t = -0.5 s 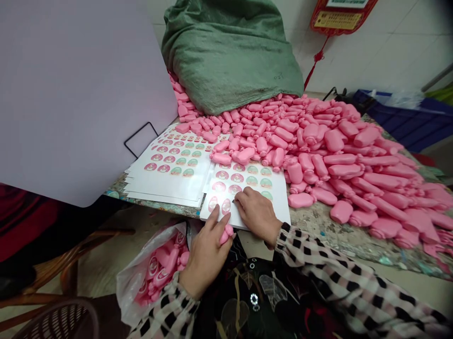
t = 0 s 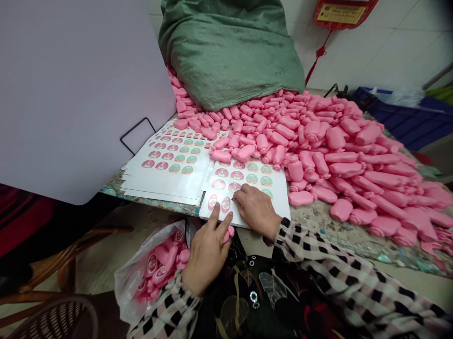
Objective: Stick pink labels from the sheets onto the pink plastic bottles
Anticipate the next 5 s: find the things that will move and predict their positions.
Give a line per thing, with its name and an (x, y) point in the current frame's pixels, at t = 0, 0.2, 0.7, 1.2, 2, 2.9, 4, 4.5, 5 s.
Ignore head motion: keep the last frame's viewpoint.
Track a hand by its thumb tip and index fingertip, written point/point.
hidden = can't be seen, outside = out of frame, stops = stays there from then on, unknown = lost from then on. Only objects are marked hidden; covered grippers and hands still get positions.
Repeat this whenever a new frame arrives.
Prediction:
pink plastic bottle: (228, 234) (229, 234) (232, 234) (232, 235) (220, 244) (246, 225) (246, 234) (236, 252) hidden
pink oval label: (226, 204) (226, 204) (226, 204) (225, 205) (245, 199) (245, 223) (244, 232) (232, 255) hidden
small metal blade tool: (234, 199) (234, 199) (234, 203) hidden hidden hidden (261, 222) (258, 228) (258, 240)
left hand: (226, 235)/(232, 214) (225, 235)/(233, 213) (229, 235)/(236, 212) (230, 234)/(237, 210) (232, 241)/(226, 217) (238, 196)/(256, 205) (260, 246)/(256, 215) (247, 246)/(243, 236) (168, 253)/(167, 249)
right hand: (235, 199)/(238, 201) (236, 200)/(238, 202) (236, 204)/(236, 206) (232, 202)/(236, 204) (252, 198)/(258, 203) (256, 222)/(258, 225) (262, 221)/(262, 219) (248, 234)/(249, 228) (303, 207)/(291, 195)

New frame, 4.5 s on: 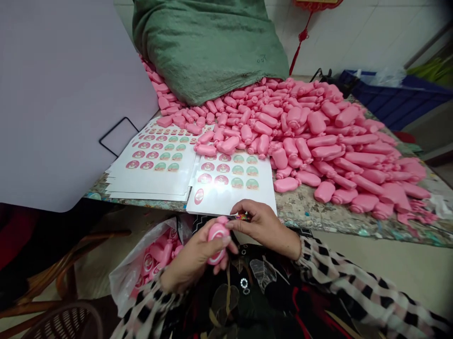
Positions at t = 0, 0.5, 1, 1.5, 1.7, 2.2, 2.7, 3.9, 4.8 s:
pink plastic bottle: (286, 185) (280, 185) (232, 221) (178, 229) (196, 229) (206, 227) stops
small metal blade tool: (241, 217) (240, 228) (240, 241) (213, 194) (208, 191) (205, 192) (205, 192) hidden hidden
left hand: (229, 234)/(228, 226) (158, 250)/(158, 246) (214, 217)/(233, 220) (196, 228)/(191, 221) (203, 228)/(202, 209) (203, 230)/(208, 208) stops
right hand: (231, 223)/(233, 217) (287, 193)/(276, 183) (247, 232)/(227, 220) (216, 196)/(213, 196) (209, 191)/(211, 190) (207, 191)/(212, 193) (208, 191)/(211, 193) (208, 195)/(209, 197) (203, 191)/(207, 193)

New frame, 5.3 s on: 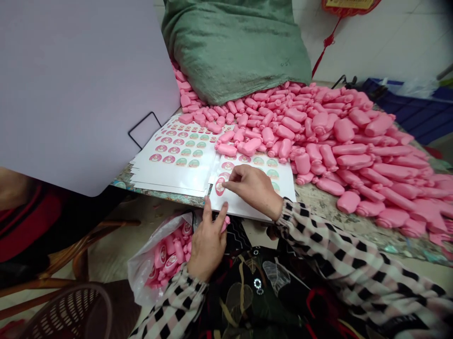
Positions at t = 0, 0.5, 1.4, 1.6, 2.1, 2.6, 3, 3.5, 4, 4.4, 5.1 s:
pink plastic bottle: (225, 223) (241, 216) (267, 215) (266, 215) (270, 218) (268, 225) (272, 227) (274, 228) (270, 222) (269, 222) (271, 226)
pink oval label: (220, 186) (260, 207) (269, 215) (268, 216) (270, 219) (267, 225) (272, 227) (273, 230) (271, 223) stops
small metal blade tool: hidden hidden hidden hidden hidden hidden (292, 213) (293, 212) (285, 216) (283, 216) hidden
left hand: (222, 227)/(225, 205) (238, 191)/(253, 195) (267, 189)/(283, 196) (266, 189)/(283, 196) (274, 197)/(282, 197) (280, 237)/(277, 212) (281, 240)/(280, 216) (284, 249)/(280, 211) (281, 237)/(275, 207) (283, 237)/(272, 206) (285, 238)/(277, 211)
right hand: (226, 183)/(232, 186) (270, 204)/(277, 208) (283, 216)/(285, 217) (282, 216)/(283, 217) (281, 217)/(282, 218) (287, 216)/(289, 216) (284, 214)/(286, 211) (297, 212)/(292, 218) (291, 219)/(287, 222) (285, 217)/(283, 221) (284, 221)/(286, 225)

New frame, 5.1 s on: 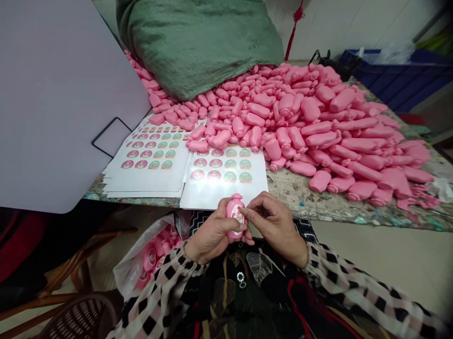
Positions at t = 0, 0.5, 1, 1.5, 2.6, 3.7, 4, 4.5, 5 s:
pink plastic bottle: (235, 218) (237, 217) (237, 216) (238, 219) (241, 221) (239, 220) (241, 222) (237, 219) (236, 238)
pink oval label: (238, 217) (240, 218) (240, 216) (242, 219) (244, 220) (239, 224) (240, 226) (235, 221) (234, 237)
left hand: (246, 228)/(242, 202) (247, 227)/(244, 203) (248, 226)/(241, 201) (250, 229)/(243, 205) (251, 229)/(245, 212) (248, 216)/(247, 208) (243, 211)/(248, 208) (231, 206)/(241, 208) (230, 221)/(248, 221)
right hand: (245, 211)/(249, 215) (249, 214)/(250, 215) (244, 209)/(249, 207) (243, 211)/(246, 212) (247, 210)/(249, 214) (244, 209)/(247, 204) (245, 205)/(245, 204) (233, 234)/(237, 198) (240, 240)/(237, 214)

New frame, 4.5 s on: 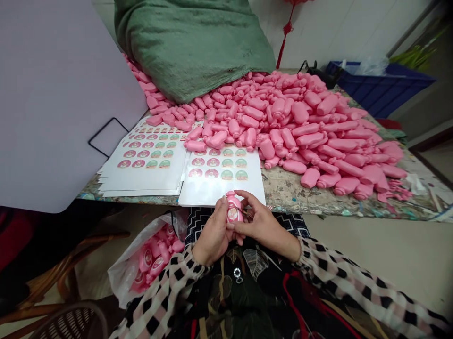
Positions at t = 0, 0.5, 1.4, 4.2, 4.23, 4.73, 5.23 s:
pink plastic bottle: (234, 212) (234, 228) (242, 223) hidden hidden hidden hidden
pink oval label: (233, 214) (233, 228) (239, 222) hidden hidden hidden hidden
small metal blade tool: hidden hidden hidden (287, 221) (288, 220) (270, 225) (192, 243)
translucent white bag with black rim: (147, 254) (147, 254) (147, 254) (166, 255) (167, 255) (161, 254) (152, 266)
left hand: (229, 200)/(238, 203) (228, 212)/(245, 214) (244, 211)/(252, 207) (163, 260)/(161, 259) (163, 260)/(161, 259) (203, 257)/(199, 263) (119, 242)/(119, 239)
right hand: (231, 226)/(234, 193) (239, 229)/(235, 206) (245, 211)/(244, 200) (281, 222)/(278, 228) (281, 222)/(278, 227) (261, 230)/(259, 236) (189, 249)/(182, 249)

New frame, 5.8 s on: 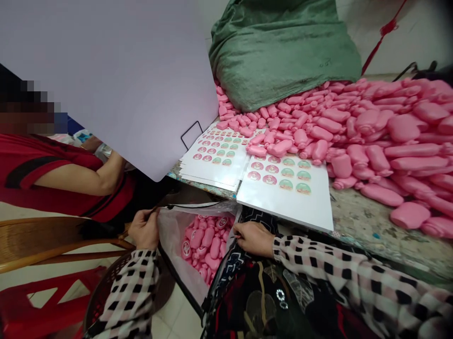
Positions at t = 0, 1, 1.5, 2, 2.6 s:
translucent white bag with black rim: (198, 245) (206, 245) (193, 242) (189, 234) (188, 233)
left hand: (160, 210)/(159, 210) (169, 206)/(169, 206) (159, 204)/(139, 197) (204, 256)/(208, 257) (223, 270)/(222, 276)
right hand: (241, 241)/(235, 238) (244, 233)/(236, 233) (232, 220)/(221, 222) (215, 216)/(205, 221) (207, 215)/(199, 216)

